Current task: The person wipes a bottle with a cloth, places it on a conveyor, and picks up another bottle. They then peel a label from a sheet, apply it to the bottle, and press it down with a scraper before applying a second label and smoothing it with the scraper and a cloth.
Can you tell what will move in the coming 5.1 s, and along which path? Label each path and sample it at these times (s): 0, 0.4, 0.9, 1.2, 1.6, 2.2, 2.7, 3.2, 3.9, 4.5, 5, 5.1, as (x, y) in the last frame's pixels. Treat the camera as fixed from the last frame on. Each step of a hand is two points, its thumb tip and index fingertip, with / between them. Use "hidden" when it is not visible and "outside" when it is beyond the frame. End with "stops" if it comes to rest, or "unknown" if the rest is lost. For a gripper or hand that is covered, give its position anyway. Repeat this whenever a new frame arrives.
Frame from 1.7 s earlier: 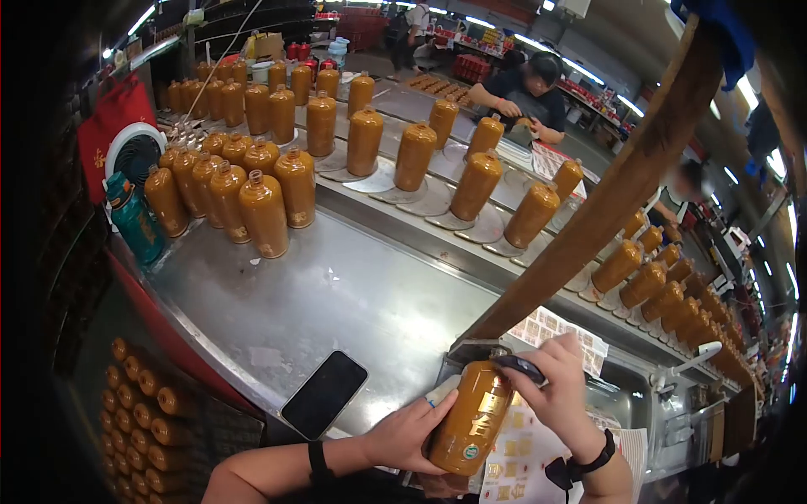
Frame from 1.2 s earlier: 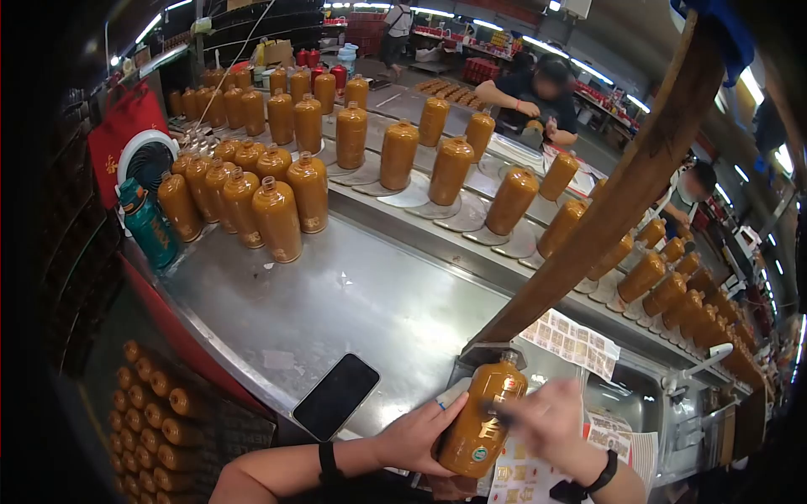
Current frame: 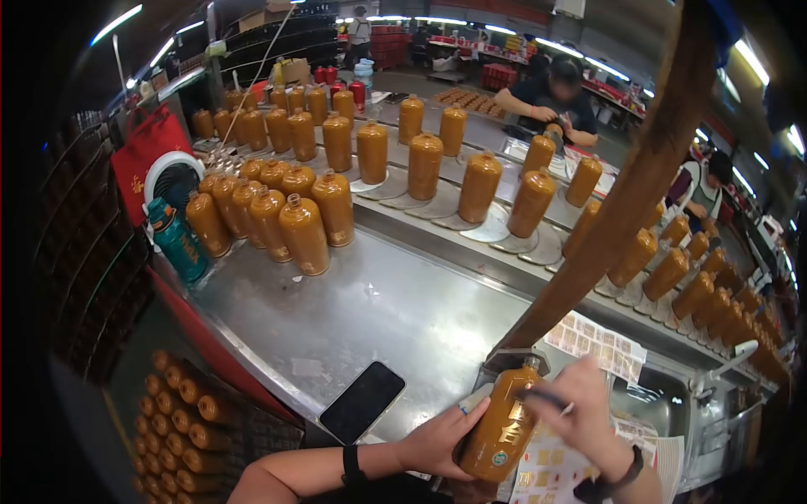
dark blue scraper: (542, 399) (501, 426) (581, 373) (577, 369) (578, 389) (580, 417) (663, 441) (679, 459) (677, 460) (677, 456) (670, 455) (668, 455)
left hand: (479, 473)/(485, 397) (474, 472)/(480, 395) (473, 472)/(486, 391) (475, 472)/(486, 392) (475, 470)/(488, 391) (475, 469)/(492, 392) (457, 471)/(481, 416) (469, 482)/(478, 418) (467, 481)/(476, 422) (473, 483)/(480, 426) (473, 486)/(494, 433) (485, 490)/(504, 449)
right hand: (528, 406)/(529, 397) (508, 414)/(503, 399) (547, 410)/(542, 399) (561, 387)/(562, 376) (508, 446)/(503, 438) (572, 417)/(568, 411) (674, 430)/(669, 424) (676, 443)/(680, 449) (674, 443)/(683, 442) (677, 440)/(682, 443) (697, 427)/(702, 416) (676, 425)/(676, 413)

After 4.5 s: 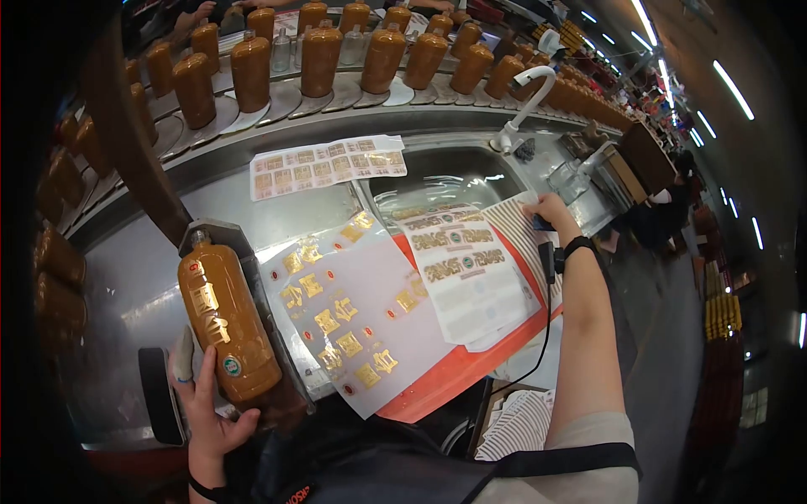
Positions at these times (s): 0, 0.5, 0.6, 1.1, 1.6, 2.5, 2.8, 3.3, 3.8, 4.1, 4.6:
dark blue scraper: (540, 223) (522, 227) (517, 228) (454, 316) (330, 458) (322, 421) (318, 419) (317, 420) (315, 420) stops
left hand: (258, 410)/(204, 346) (275, 408)/(222, 343) (266, 413)/(224, 358) (295, 472)/(267, 451) (258, 471)/(248, 461) (237, 403)/(231, 401) (236, 400)/(230, 398) unknown
right hand: (525, 208)/(535, 208) (537, 184)/(535, 170) (498, 192)/(489, 180) (303, 443)/(305, 439) (288, 431)/(284, 427) (275, 392)/(286, 390) stops

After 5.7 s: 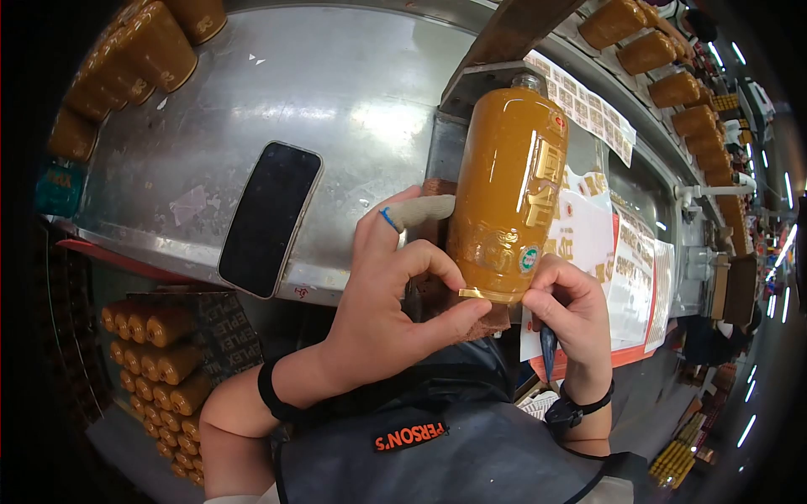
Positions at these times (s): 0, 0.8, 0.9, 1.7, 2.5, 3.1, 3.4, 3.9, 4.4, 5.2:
thin gold label strip: (492, 296) (498, 295) (498, 295) (496, 293) (497, 293) (494, 292) (483, 287) (480, 283) (493, 289) (489, 290)
left hand: (470, 312)/(447, 291) (467, 299)/(450, 287) (467, 298)/(449, 287) (464, 296)/(448, 283) (459, 294)/(445, 282) (447, 288)/(438, 281) (459, 343)/(493, 332) (458, 340)/(475, 321) (442, 332)/(460, 309) (425, 328)/(448, 313)

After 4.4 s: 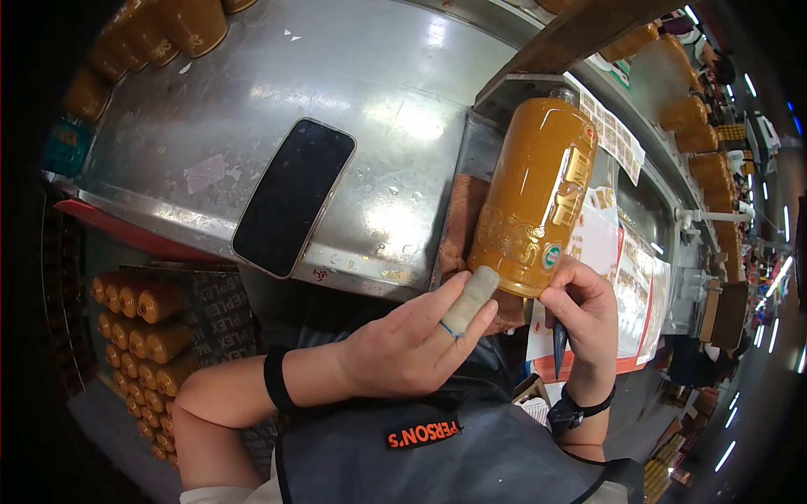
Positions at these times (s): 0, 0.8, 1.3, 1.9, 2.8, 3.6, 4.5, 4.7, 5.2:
dark blue scraper: (559, 344) (562, 343) (565, 341) (581, 353) (575, 344) hidden hidden hidden hidden
left hand: (462, 327)/(483, 304) (448, 322)/(474, 307) (484, 334)/(504, 319) (501, 283)/(559, 225) (496, 287)/(519, 202) (505, 322)/(546, 318) (511, 295)/(540, 224) (501, 293)/(525, 224) (492, 315)/(525, 311)
right hand: (538, 293)/(551, 299) (538, 292)/(550, 298) (532, 292)/(543, 300) (553, 308)/(557, 312) (548, 296)/(552, 301) (541, 293)/(543, 297) (549, 301)/(553, 302) (545, 296)/(547, 298) (537, 299)/(542, 298)

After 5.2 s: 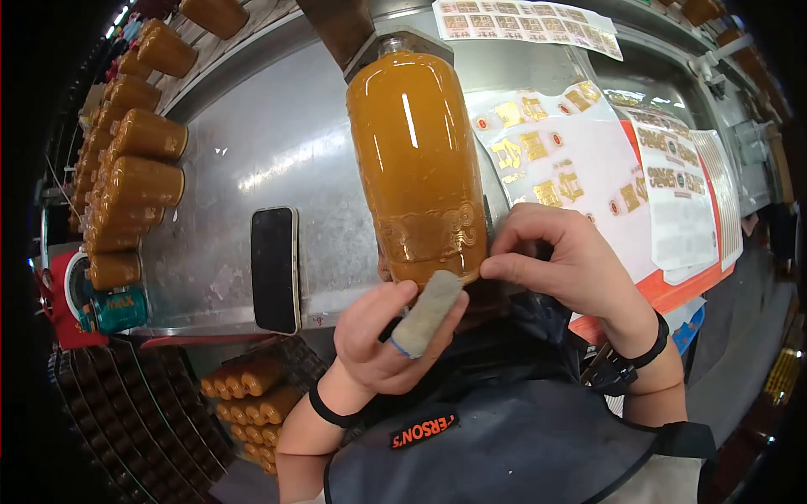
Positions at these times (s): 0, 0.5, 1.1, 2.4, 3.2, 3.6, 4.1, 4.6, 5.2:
thin gold label strip: (467, 277) (462, 278) (473, 281) (468, 276) (468, 278) (454, 280) (448, 282) (442, 284) (468, 280)
left hand: (443, 311)/(460, 301) (438, 324)/(458, 303) (440, 279)/(422, 211) (436, 319)/(453, 302) (437, 281)/(399, 215) (436, 283)/(382, 218) (454, 315)/(466, 302) (457, 330)/(471, 311) (435, 280)/(427, 227)
right hand: (489, 275)/(503, 269) (486, 271)/(499, 268) (513, 291)/(531, 281) (492, 271)/(503, 264) (521, 278)/(530, 274) (490, 271)/(505, 264) (485, 273)/(500, 266) (480, 277)/(497, 270) (508, 284)/(521, 278)

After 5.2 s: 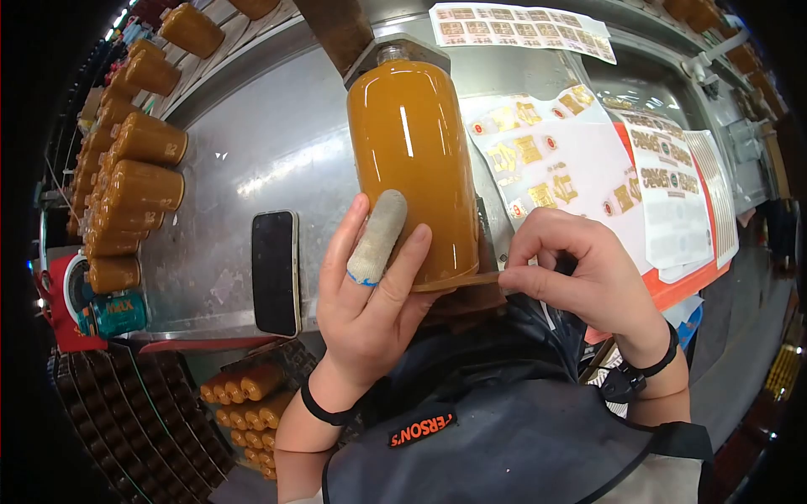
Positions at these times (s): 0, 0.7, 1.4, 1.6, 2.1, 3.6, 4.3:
thin gold label strip: (467, 280) (446, 283) (444, 283) (431, 287) (459, 280) (453, 282) (453, 279)
left hand: (434, 280)/(426, 228) (434, 287)/(392, 232) (426, 326)/(430, 305) (443, 325)/(458, 307) (443, 282)/(425, 227) (429, 281)/(363, 199) (432, 274)/(353, 195)
right hand: (506, 282)/(518, 277) (482, 276)/(494, 269) (477, 277)/(494, 270) (474, 276)/(494, 270) (493, 280)/(504, 276) (481, 261)/(466, 209) (477, 260)/(464, 214)

